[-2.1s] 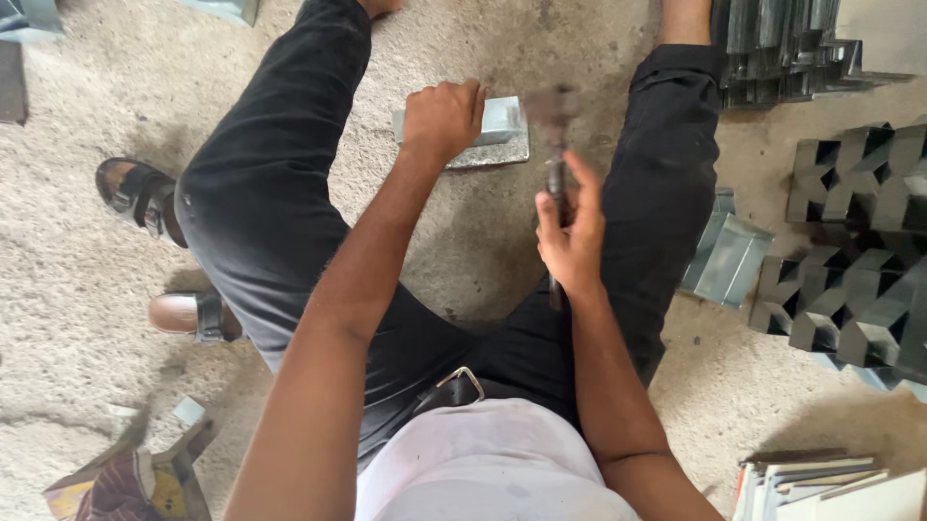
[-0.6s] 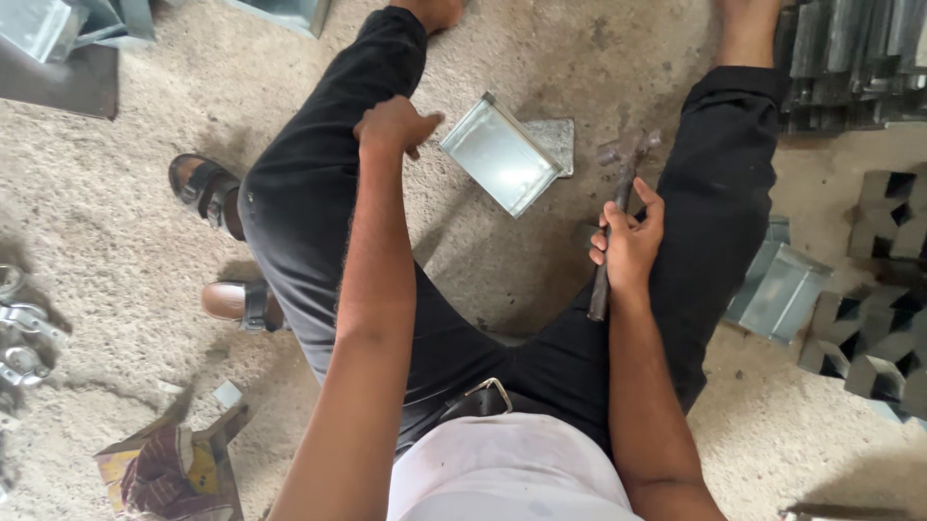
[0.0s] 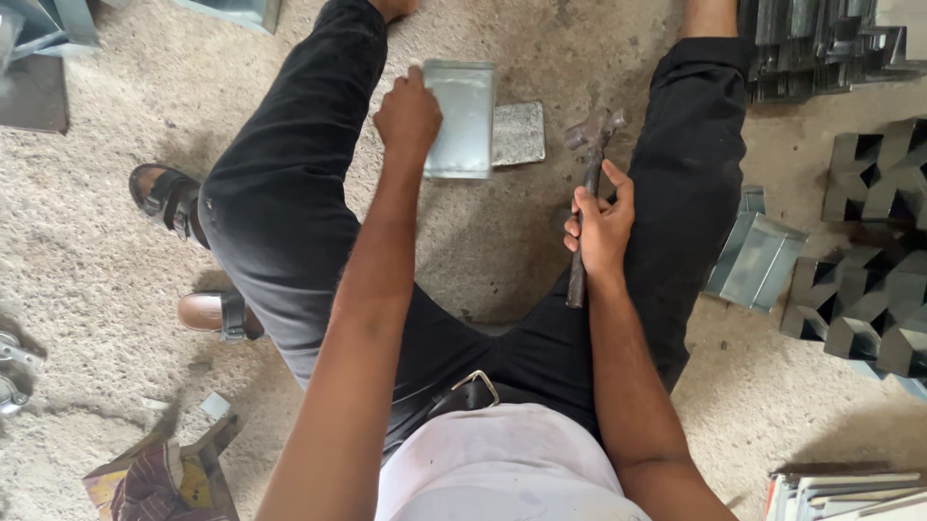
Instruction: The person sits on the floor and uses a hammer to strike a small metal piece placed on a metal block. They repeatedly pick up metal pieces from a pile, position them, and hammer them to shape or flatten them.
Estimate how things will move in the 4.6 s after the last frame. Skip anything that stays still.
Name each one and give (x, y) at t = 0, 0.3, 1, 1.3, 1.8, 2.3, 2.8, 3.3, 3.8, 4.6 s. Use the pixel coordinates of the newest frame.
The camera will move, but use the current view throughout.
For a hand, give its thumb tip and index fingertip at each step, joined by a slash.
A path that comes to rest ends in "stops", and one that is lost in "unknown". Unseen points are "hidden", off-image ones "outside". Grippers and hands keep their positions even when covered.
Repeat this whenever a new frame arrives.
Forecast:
ball-peen hammer: (589, 188) (590, 180) (593, 189) (616, 292) (514, 279) (606, 444) (75, 367) (359, 273) (551, 207) (570, 210)
folded sheet-metal tray: (458, 119) (460, 112) (463, 111) (473, 135) (462, 130) (535, 108) (528, 111) (534, 127) (469, 138) (474, 139)
left hand: (428, 94)/(416, 77) (450, 96)/(447, 67) (509, 94)/(496, 91) (532, 131)/(510, 140) (515, 96)/(502, 113) (474, 102)/(493, 127) (474, 103)/(492, 130) (482, 105)/(490, 123) (520, 140)/(512, 124) (454, 107)/(449, 107)
right hand: (579, 190)/(604, 162) (571, 192)/(597, 164) (582, 200)/(638, 167) (647, 261)/(729, 237) (554, 223)/(587, 190) (744, 404)/(824, 373) (550, 226)/(580, 175) (557, 191)/(580, 145) (558, 164)/(578, 137) (560, 173)/(583, 139)

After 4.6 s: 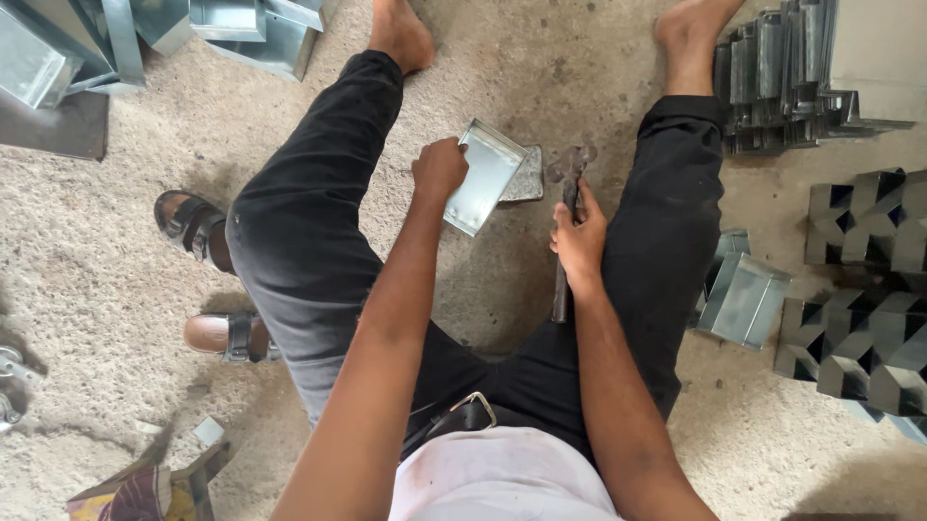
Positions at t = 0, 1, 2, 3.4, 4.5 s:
ball-peen hammer: (566, 214) (516, 195) (557, 223) (598, 203) (598, 203)
folded sheet-metal tray: (478, 177) (534, 143) (429, 91) hidden hidden
folded sheet-metal tray: (749, 301) (749, 301) (749, 301) (778, 310) (462, 147)
left hand: (461, 149)/(456, 149) (502, 169)/(496, 143) (419, 119)/(416, 118) (750, 469)/(767, 445) (455, 136)/(426, 122)
right hand: (557, 206)/(576, 177) (501, 203)/(508, 148) (541, 217)/(554, 191) (711, 320)/(744, 329) (488, 193)/(501, 178)

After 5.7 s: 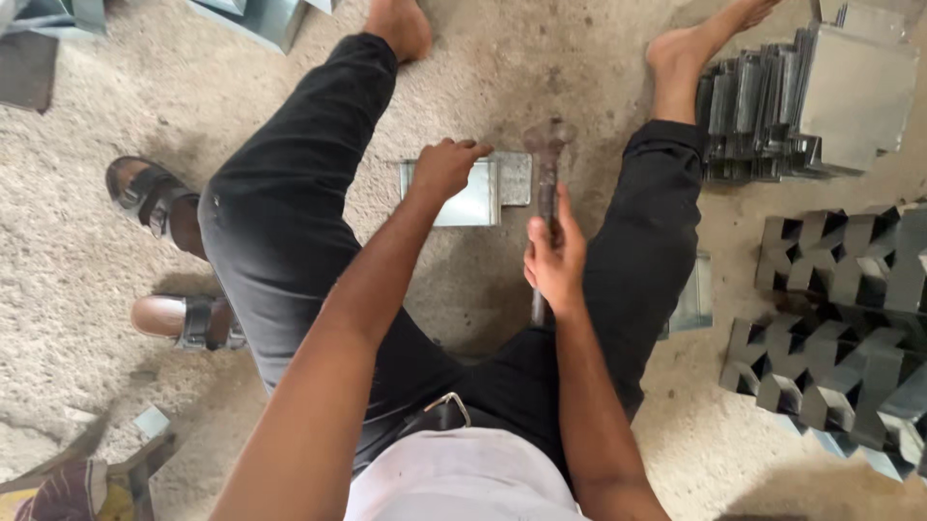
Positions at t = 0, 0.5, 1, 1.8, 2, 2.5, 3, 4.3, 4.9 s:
ball-peen hammer: (545, 203) (544, 197) (589, 183) (547, 196) (558, 206) (658, 175) (550, 179) (533, 213) (605, 202)
folded sheet-metal tray: (452, 192) (457, 192) (467, 158) (465, 161) (468, 159) (527, 154) (523, 150) (530, 148) (485, 170)
left hand: (460, 164)/(488, 150) (463, 162)/(492, 148) (482, 160)/(502, 137) (484, 159)/(498, 127) (481, 156)/(497, 126) (493, 171)/(495, 144) (496, 170)/(492, 150) (497, 172)/(490, 141) (502, 170)/(509, 145)
right hand: (536, 226)/(559, 190) (538, 224)/(555, 197) (575, 211)/(609, 171) (548, 203)/(567, 170) (548, 217)/(563, 188) (598, 251)/(668, 195) (530, 240)/(554, 191) (522, 251)/(535, 209) (582, 252)/(619, 210)

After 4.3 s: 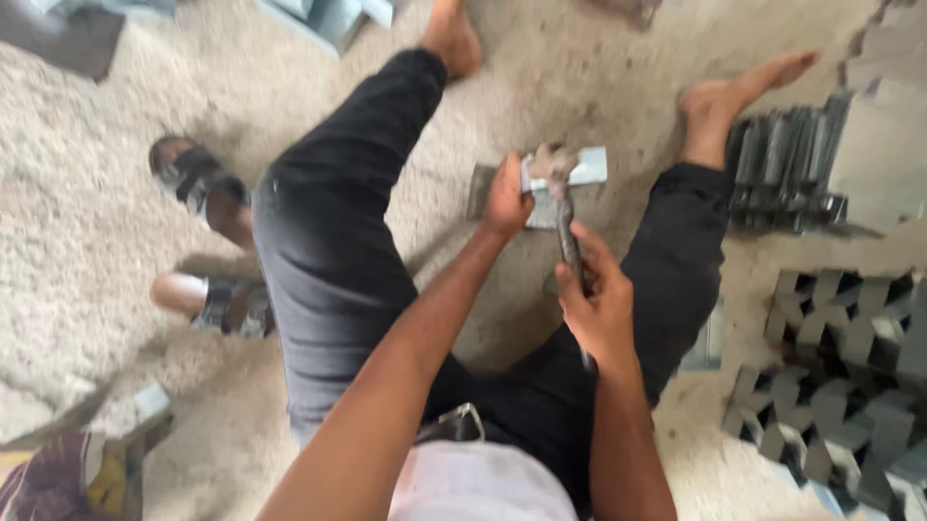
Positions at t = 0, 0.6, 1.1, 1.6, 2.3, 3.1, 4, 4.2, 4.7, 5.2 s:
ball-peen hammer: (566, 232) (647, 228) (607, 227) (579, 245) (582, 256) (614, 270) (618, 253) (574, 237) (575, 254) (577, 233)
folded sheet-metal tray: (565, 169) (519, 185) (515, 184) (507, 172) (500, 189) (571, 174) (571, 178) (574, 173) (488, 177) (495, 201)
left hand: (525, 189)/(523, 158) (534, 187)/(544, 164) (533, 180)/(538, 167) (541, 219)/(531, 191) (549, 166)/(526, 182) (526, 159)/(527, 183) (528, 164)/(532, 182) (527, 167)/(530, 178) (523, 195)/(527, 180) (526, 227)/(533, 152)
right hand: (556, 267)/(573, 228) (623, 274)/(663, 238) (594, 246)/(615, 219) (566, 252)/(586, 229) (566, 277)/(592, 246) (581, 297)/(615, 264) (604, 298)/(634, 262) (567, 274)/(583, 238) (561, 265)/(580, 238) (563, 252)/(587, 220)

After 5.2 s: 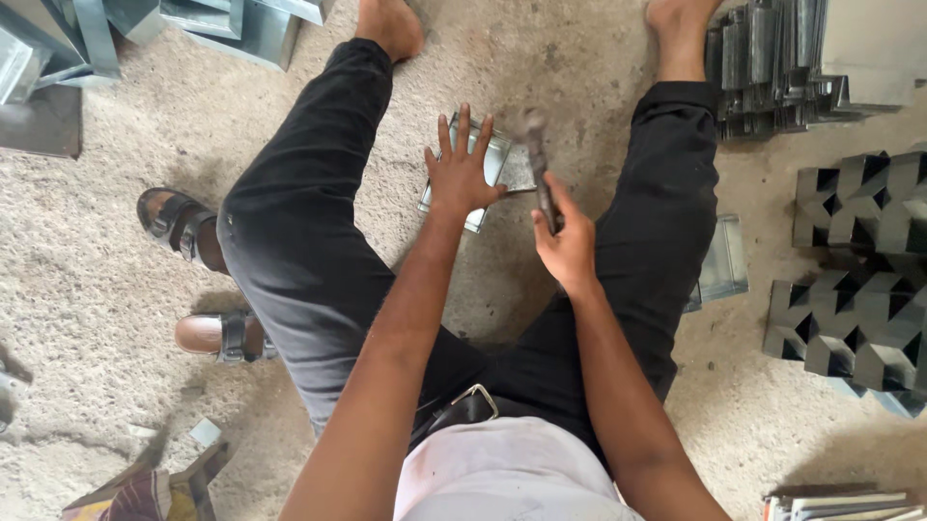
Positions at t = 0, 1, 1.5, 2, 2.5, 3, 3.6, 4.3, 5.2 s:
ball-peen hammer: (545, 188) (552, 196) (561, 194) (555, 164) (553, 187) (676, 169) (564, 169) (559, 192) (507, 181)
folded sheet-metal tray: (465, 174) (465, 167) (461, 174) (479, 181) (471, 140) (468, 145) (467, 141) (467, 141) (520, 127)
left hand: (503, 193)/(490, 115) (431, 187)/(420, 176) (483, 160)/(493, 145) (473, 152)/(494, 128) (483, 146)/(500, 117) (487, 146)/(497, 119) (485, 136)/(494, 115) (484, 129)/(489, 111) (485, 150)/(475, 123)
right hand: (535, 211)/(552, 173) (542, 211)/(558, 180) (551, 210)/(568, 180) (546, 202)/(563, 169) (544, 201)/(556, 173) (634, 226)/(685, 187) (555, 190)/(573, 157) (553, 201)/(565, 172) (506, 215)/(516, 172)

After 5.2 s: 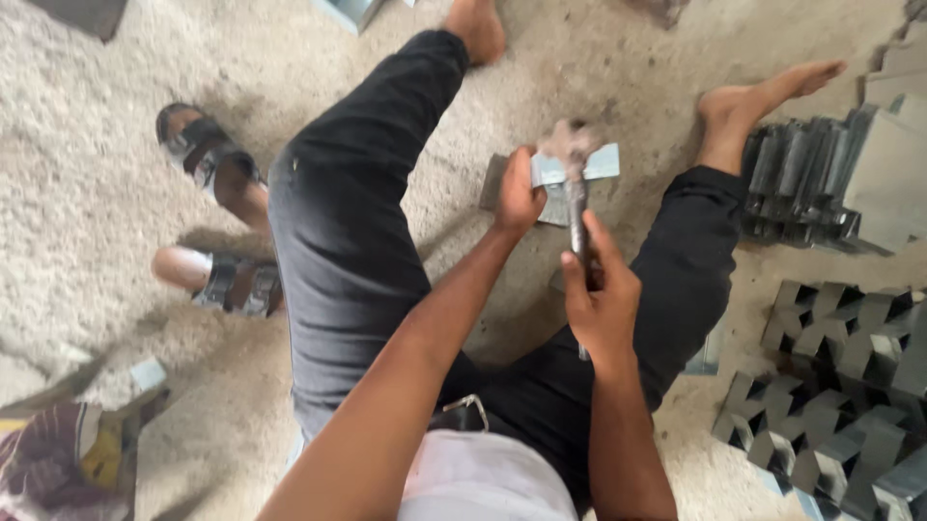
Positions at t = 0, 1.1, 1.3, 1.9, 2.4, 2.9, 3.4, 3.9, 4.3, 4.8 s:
ball-peen hammer: (577, 214) (577, 220) (584, 216) (592, 219) (591, 244) (616, 224) (610, 254) (573, 255) (583, 266) (638, 284)
folded sheet-metal tray: (575, 165) (576, 160) (575, 154) (571, 148) (511, 174) (518, 136) (523, 161) (553, 149) (562, 148) (566, 168)
left hand: (534, 176)/(535, 148) (536, 178)/(540, 150) (535, 179)/(540, 149) (527, 179)/(532, 148) (498, 162)/(499, 122) (514, 190)/(523, 174) (553, 138)/(526, 154) (578, 147)/(542, 140) (517, 123)/(517, 140) (522, 151)/(518, 172)
right hand: (565, 246)/(589, 208) (572, 255)/(593, 217) (574, 258)/(595, 222) (583, 254)/(606, 220) (585, 252)/(603, 228) (595, 246)/(621, 224) (593, 271)/(623, 244) (564, 278)/(587, 250) (560, 297)/(601, 261) (570, 310)/(590, 279)

